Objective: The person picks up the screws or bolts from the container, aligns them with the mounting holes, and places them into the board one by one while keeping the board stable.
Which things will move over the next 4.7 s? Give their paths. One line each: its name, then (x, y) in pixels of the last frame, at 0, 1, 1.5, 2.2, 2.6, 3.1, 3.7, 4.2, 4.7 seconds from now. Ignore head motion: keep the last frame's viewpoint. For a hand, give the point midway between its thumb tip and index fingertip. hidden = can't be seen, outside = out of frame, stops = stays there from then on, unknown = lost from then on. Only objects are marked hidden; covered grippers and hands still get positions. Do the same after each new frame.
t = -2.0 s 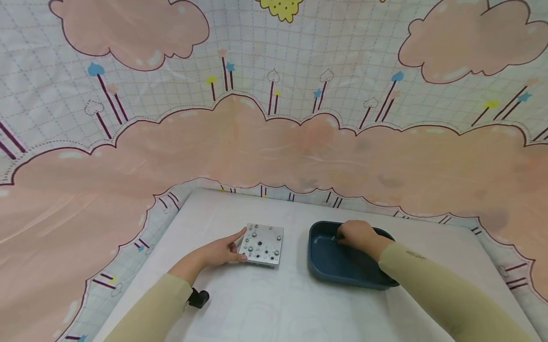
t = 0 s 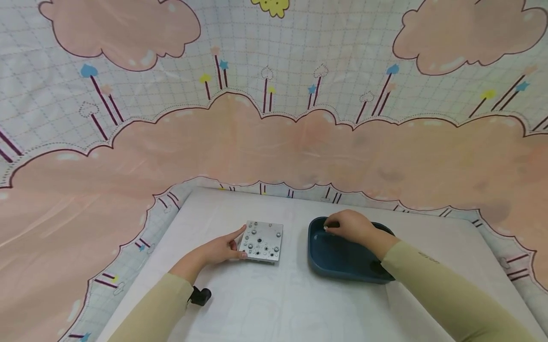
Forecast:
small silver screw: (326, 230) (275, 229) (259, 235) stops
right hand: (320, 229) (268, 228) (253, 236) (254, 240) (258, 233) (283, 221) (323, 228) (327, 234) (324, 238)

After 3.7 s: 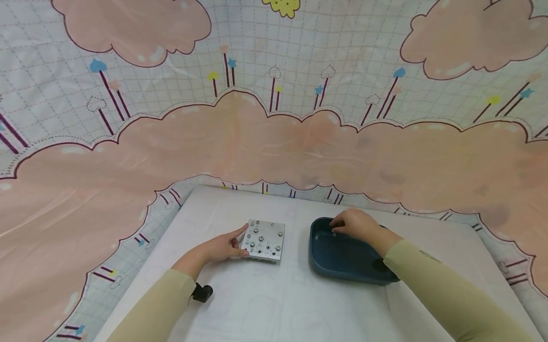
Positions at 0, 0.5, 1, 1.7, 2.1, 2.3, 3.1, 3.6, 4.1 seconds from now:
small silver screw: hidden hidden hidden (330, 243) (329, 242) (329, 243) (330, 236) (319, 234) (289, 238)
right hand: (325, 229) (329, 235) (326, 239) (324, 245) (323, 245) (324, 245) (324, 237) (312, 232) (284, 238)

